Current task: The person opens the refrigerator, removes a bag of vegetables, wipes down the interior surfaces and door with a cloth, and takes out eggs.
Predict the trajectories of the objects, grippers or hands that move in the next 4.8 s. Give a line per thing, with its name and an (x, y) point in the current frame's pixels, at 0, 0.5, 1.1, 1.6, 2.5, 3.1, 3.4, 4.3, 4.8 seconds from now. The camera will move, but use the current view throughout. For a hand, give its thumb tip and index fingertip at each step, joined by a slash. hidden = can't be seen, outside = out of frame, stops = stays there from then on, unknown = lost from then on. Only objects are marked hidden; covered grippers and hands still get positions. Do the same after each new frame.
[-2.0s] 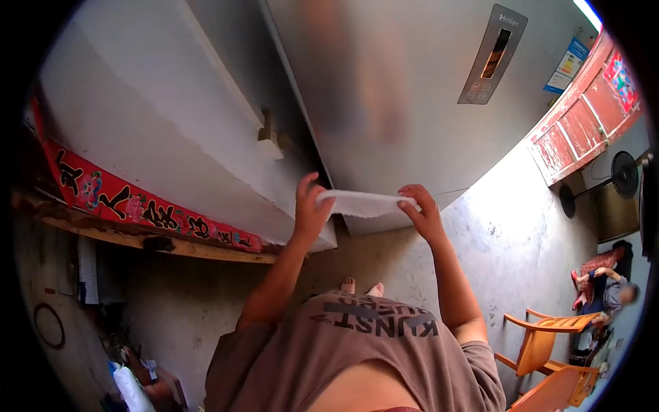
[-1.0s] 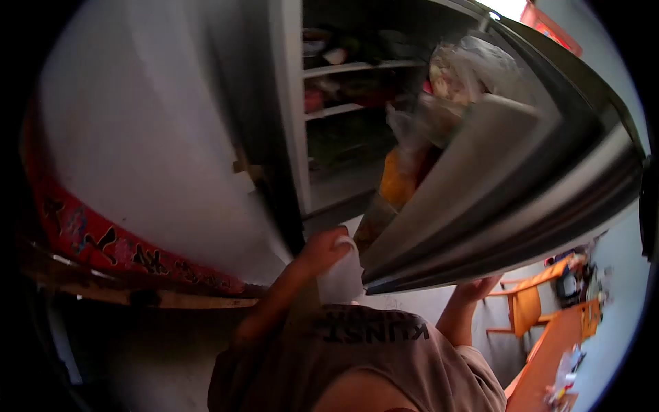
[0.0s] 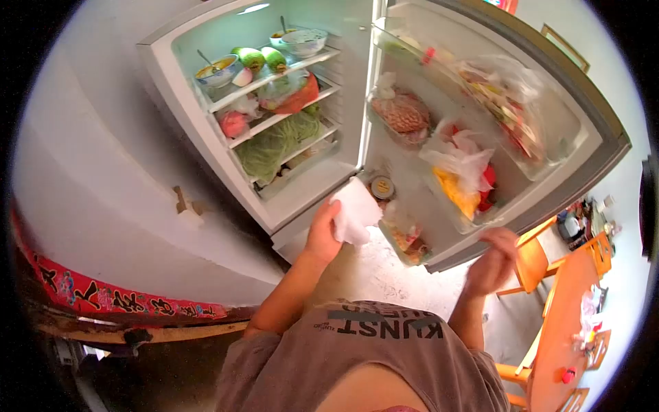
white cloth: (355, 210) (327, 227) (291, 215) (274, 186) (287, 191) (295, 179) (295, 184) (277, 177) (280, 178)
long green gourd: hidden hidden hidden (314, 107) (326, 111) (307, 56) (271, 34) hidden hidden
left hand: (336, 199)/(345, 188) (318, 207)/(322, 204) (278, 205)/(275, 197) (267, 177)/(257, 164) (278, 185)/(277, 171) (286, 172)/(288, 158) (287, 176)/(289, 163) (270, 161)/(250, 154) (268, 154)/(261, 159)
right hand: (494, 243)/(489, 239) (341, 216)/(338, 206) (310, 191)/(306, 189) (283, 137)/(293, 117) (329, 114)/(338, 112) (320, 77)/(334, 60) (263, 49)/(266, 27) (281, 136)/(292, 112) (295, 138)/(295, 115)

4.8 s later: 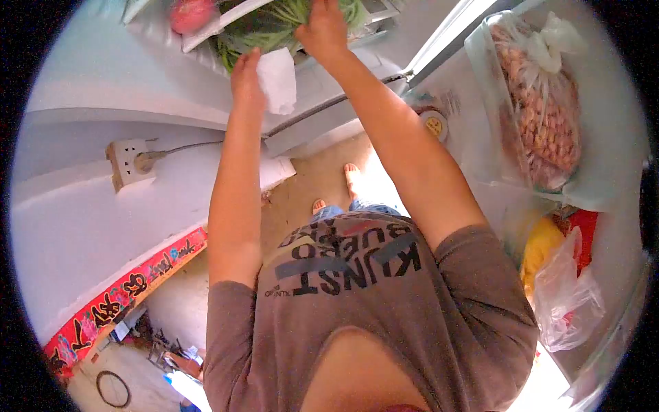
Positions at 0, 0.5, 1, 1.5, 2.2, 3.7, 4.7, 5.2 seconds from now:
white cloth: (278, 80) (272, 98) (276, 103) (270, 101) (295, 200) (300, 267) (282, 102) (288, 66)
plastic bag of green beans: (283, 27) (283, 37) (295, 48) (310, 51) (336, 140) (395, 278) (302, 45) (301, 28)
left hand: (260, 47)/(253, 48) (252, 64)/(241, 63) (256, 66)/(245, 64) (255, 55)/(235, 55) (310, 172)/(301, 142) (348, 303)/(362, 286) (269, 57)/(259, 52) (260, 28)/(251, 33)
right hand: (309, 24)/outside (308, 46)/(317, 25) (337, 29)/(357, 23) (372, 50)/(355, 48) (384, 137)/(368, 124) (394, 261)/(384, 238) (344, 15)/(367, 6) outside

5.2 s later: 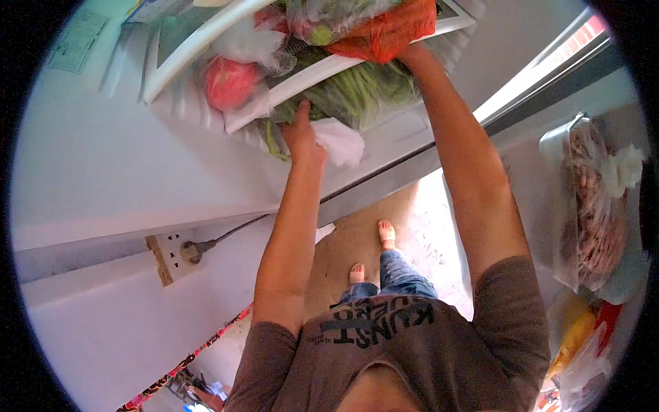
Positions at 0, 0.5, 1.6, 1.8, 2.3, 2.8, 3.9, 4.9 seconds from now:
white cloth: (339, 142) (332, 158) (397, 132) (336, 164) (425, 120) (371, 167) (323, 213) (317, 164)
plastic bag of green beans: (348, 95) (339, 104) (332, 115) stops
left hand: (306, 98)/(294, 100) (305, 117)/(291, 112) (350, 206)/(345, 192) (345, 206)/(336, 187) (359, 197)/(354, 175) (358, 211)/(353, 189) (320, 234)/(307, 222) (311, 226)/(303, 213)
right hand: (371, 32)/(382, 19) (384, 82)/(393, 63) (374, 142)/(380, 127) (333, 178)/(330, 161) (408, 119)/(415, 107) (374, 180)/(369, 171) (316, 235)/(311, 221) (315, 181)/(313, 172)

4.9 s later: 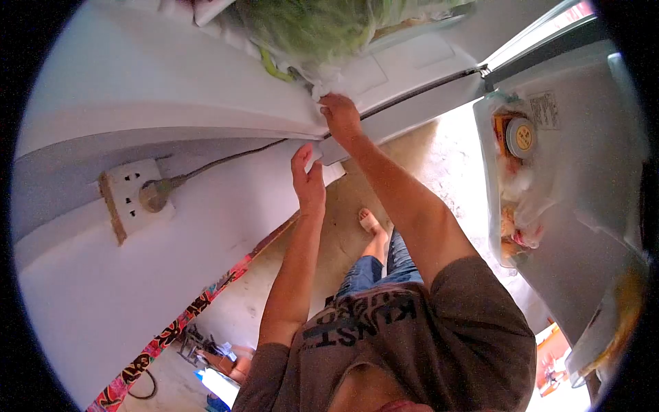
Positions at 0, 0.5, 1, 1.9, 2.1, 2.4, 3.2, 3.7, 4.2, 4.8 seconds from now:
white cloth: (324, 88) (311, 109) (263, 82) hidden hidden hidden hidden hidden hidden hidden
left hand: (318, 160)/(308, 144) (314, 146)/(299, 133) (265, 157)/(261, 146) unknown
right hand: (322, 107)/(319, 97) (314, 130)/(312, 103) (261, 121)/(259, 77) unknown

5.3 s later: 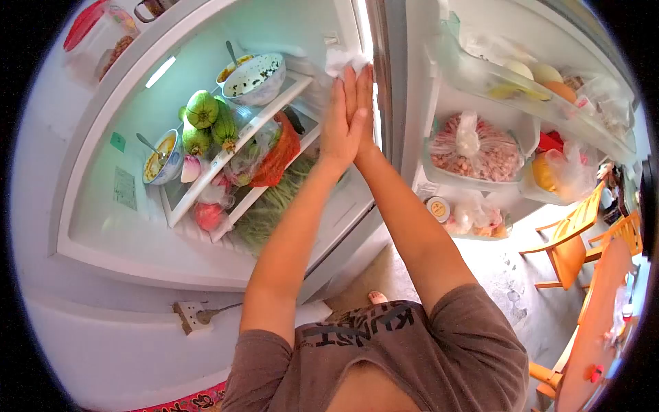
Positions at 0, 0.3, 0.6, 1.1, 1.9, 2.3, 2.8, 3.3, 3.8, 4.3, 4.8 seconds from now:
white cloth: (345, 62) (353, 93) (361, 132) (364, 197) (338, 173) (335, 84) (343, 125) (336, 85) (328, 98) (357, 163) (346, 142)
left hand: (364, 107)/(338, 77) (366, 136)/(344, 107) (371, 166)/(357, 141) (338, 196)/(337, 185) (330, 183)/(322, 167) (335, 96)/(327, 77) (329, 105)/(322, 95) (372, 103)/(341, 77) (363, 111)/(343, 91) (373, 169)/(355, 155) (377, 152)/(357, 138)
right hand: (338, 93)/(349, 65) (345, 123)/(353, 98) (353, 158)/(361, 137) (380, 189)/(366, 180) (343, 167)/(345, 157) (340, 89)/(348, 80) (348, 106)/(353, 100) (356, 103)/(358, 89) (362, 122)/(360, 113) (372, 185)/(371, 178) (375, 182)/(371, 173)

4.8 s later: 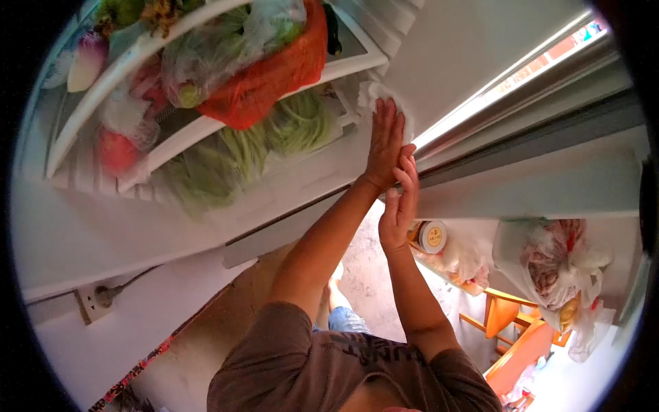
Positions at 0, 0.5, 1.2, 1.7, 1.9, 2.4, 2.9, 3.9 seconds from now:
white cloth: (381, 102) (355, 150) (338, 168) (323, 165) (298, 177) (278, 183) (265, 222) (237, 205)
left hand: (414, 139)/(405, 109) (382, 173)/(359, 144) (324, 176)/(318, 157) (309, 197)/(307, 177) (291, 209)/(285, 191) (273, 219)/(264, 198) (258, 240)/(251, 219) (240, 253)/(231, 237)
right hand: (395, 185)/(395, 167) (365, 197)/(367, 187) (348, 191)/(351, 176) (311, 178)/(308, 160) (286, 193)/(284, 177) (273, 191)/(274, 176) (261, 221)/(258, 212) (233, 223)/(229, 206)

